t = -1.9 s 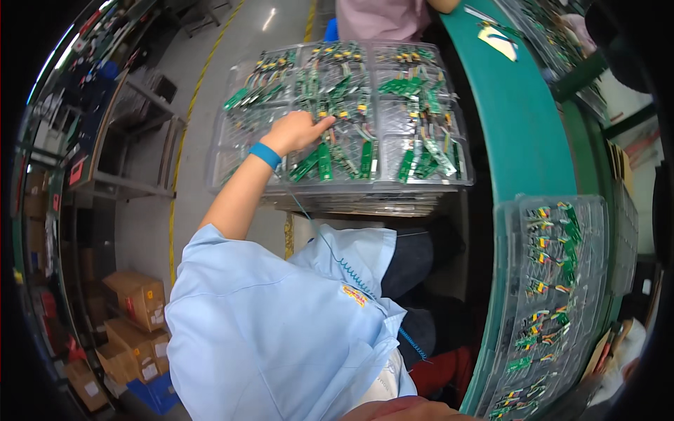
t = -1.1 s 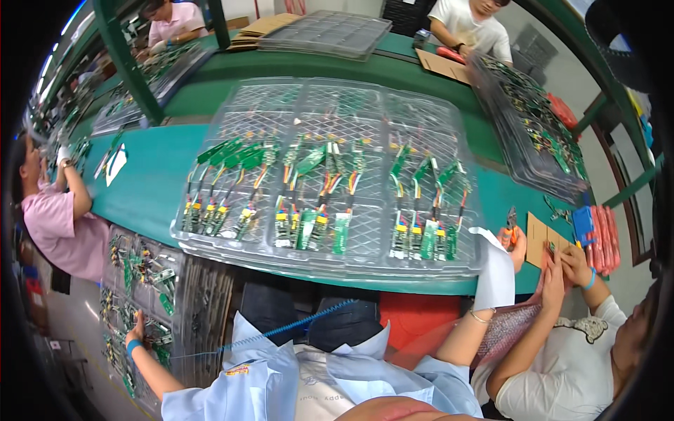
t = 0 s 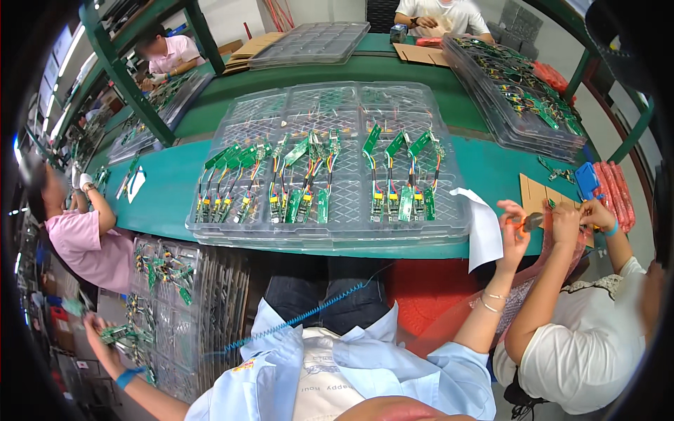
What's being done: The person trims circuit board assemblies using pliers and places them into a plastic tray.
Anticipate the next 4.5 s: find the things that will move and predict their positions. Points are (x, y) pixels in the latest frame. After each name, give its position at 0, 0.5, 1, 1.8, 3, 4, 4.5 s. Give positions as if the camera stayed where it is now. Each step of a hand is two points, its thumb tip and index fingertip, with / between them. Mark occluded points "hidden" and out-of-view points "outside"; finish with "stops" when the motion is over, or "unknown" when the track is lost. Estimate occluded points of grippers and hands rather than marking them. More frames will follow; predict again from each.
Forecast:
orange-handled cutting pliers: (523, 223) (458, 287) (465, 324) (472, 321) (364, 287) (294, 236) (297, 261)
bunch of wired green circuit boards: (118, 335) (494, 129) (483, 180) (463, 174) (463, 174) hidden hidden
wired green display circuit board: hidden hidden hidden (488, 170) (338, 246) (223, 219) (231, 233)
left hand: (89, 274)/(107, 259) (494, 95)/(488, 106) (502, 161)/(499, 164) (487, 161)/(486, 153) (315, 279)/(327, 260) (230, 241)/(244, 218) (250, 266)/(247, 232)
right hand: (501, 219)/(506, 204) (451, 294)/(455, 276) (457, 329)/(463, 313) (461, 323)/(468, 307) (329, 289)/(349, 252) (299, 251)/(289, 238) (295, 282)/(296, 247)

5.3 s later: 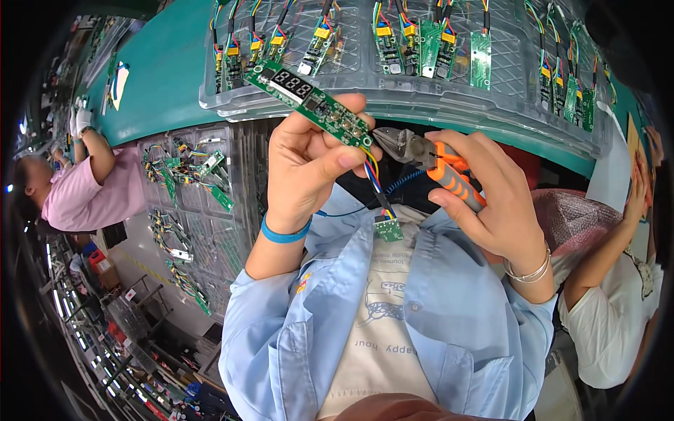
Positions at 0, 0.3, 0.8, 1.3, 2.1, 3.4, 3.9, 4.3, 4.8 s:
orange-handled cutting pliers: (434, 157) (436, 156) (439, 154) (435, 152) (435, 144) (490, 125) (623, 242) (642, 137) (607, 100)
wired green display circuit board: (311, 103) (314, 106) (320, 108) (322, 116) (311, 82) outside outside outside outside
left hand: (354, 163)/(346, 94) (362, 167)/(348, 101) (371, 165)/(355, 111) (371, 163)/(358, 114) (358, 128)/(342, 70) unknown

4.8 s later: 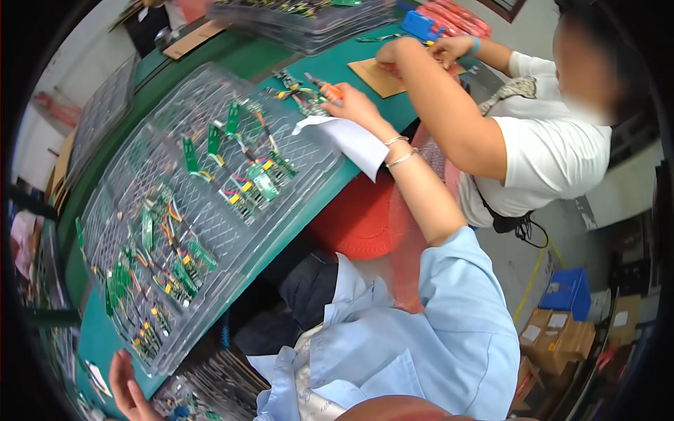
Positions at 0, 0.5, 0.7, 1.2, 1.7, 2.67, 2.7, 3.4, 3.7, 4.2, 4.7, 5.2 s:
orange-handled cutting pliers: (329, 91) (338, 58) (356, 30) (221, 244) (197, 232) (202, 320) (201, 320) (219, 313) (242, 297) (239, 327) (239, 322) (238, 321)
wired green display circuit board: (314, 101) (316, 69) (324, 30) (211, 294) (181, 287) (235, 360) (235, 361) (233, 361) (167, 362) (169, 353) (166, 347) (165, 348)
left hand: (128, 376)/(117, 352) (135, 357)/(126, 340) (138, 364)/(129, 350) (202, 315)/(188, 296) (177, 311)/(159, 286) (253, 354)/(238, 340) (255, 356)/(241, 343) (252, 356)/(245, 341) (181, 362)/(185, 335) (186, 355)/(190, 330) (189, 351)/(186, 330) (193, 352)/(189, 330)
right hand: (326, 107)/(337, 93) (334, 75)/(339, 57) (339, 50)/(349, 28) (227, 274)/(215, 250) (207, 244)/(185, 240) (227, 342)/(199, 318) (226, 342)/(201, 319) (230, 334)/(212, 311) (249, 319)/(229, 294) (256, 346)/(231, 320) (254, 339)/(232, 314) (253, 338)/(230, 313)

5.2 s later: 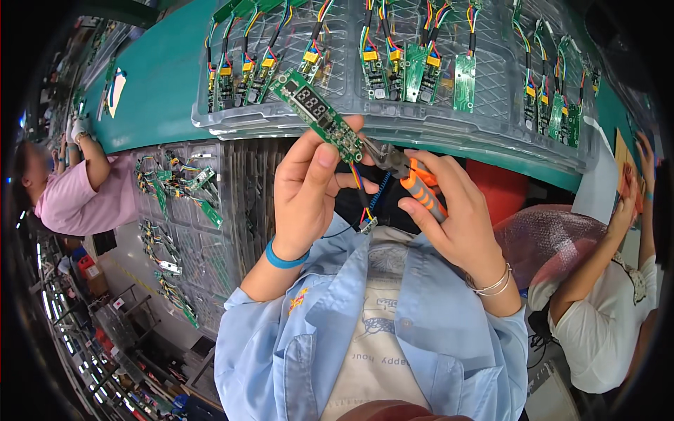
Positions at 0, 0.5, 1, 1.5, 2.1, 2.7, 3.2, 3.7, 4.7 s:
orange-handled cutting pliers: (411, 174) (410, 176) (409, 175) (414, 155) (436, 156) (569, 218) (633, 203) (595, 104) (629, 127)
wired green display circuit board: (319, 117) (314, 119) (314, 119) (278, 59) (290, 37) outside outside stops
left hand: (324, 153)/(343, 122) (318, 156)/(340, 124) (319, 156)/(343, 126) (271, 77)/(295, 44) (388, 155)/(325, 47) outside outside outside (446, 151)/(458, 94)
right hand: (404, 205)/(415, 158) (402, 206)/(414, 159) (403, 207)/(413, 161) (392, 200)/(386, 156) (422, 199)/(398, 154) (567, 244)/(560, 195) (628, 205)/(632, 177) (588, 110)/(594, 110) (634, 119)/(622, 72)

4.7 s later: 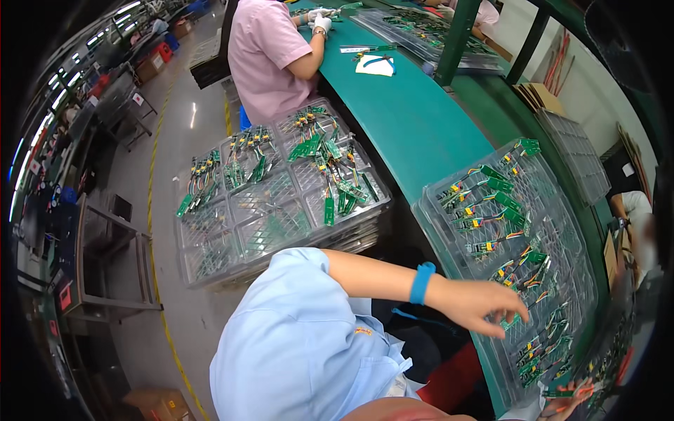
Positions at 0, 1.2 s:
orange-handled cutting pliers: (563, 393) (478, 379)
wired green display circuit board: (556, 394) (451, 347)
left hand: (498, 330)/(521, 315) (450, 352)/(475, 349)
right hand: (571, 388)/(585, 363) (453, 377)/(484, 360)

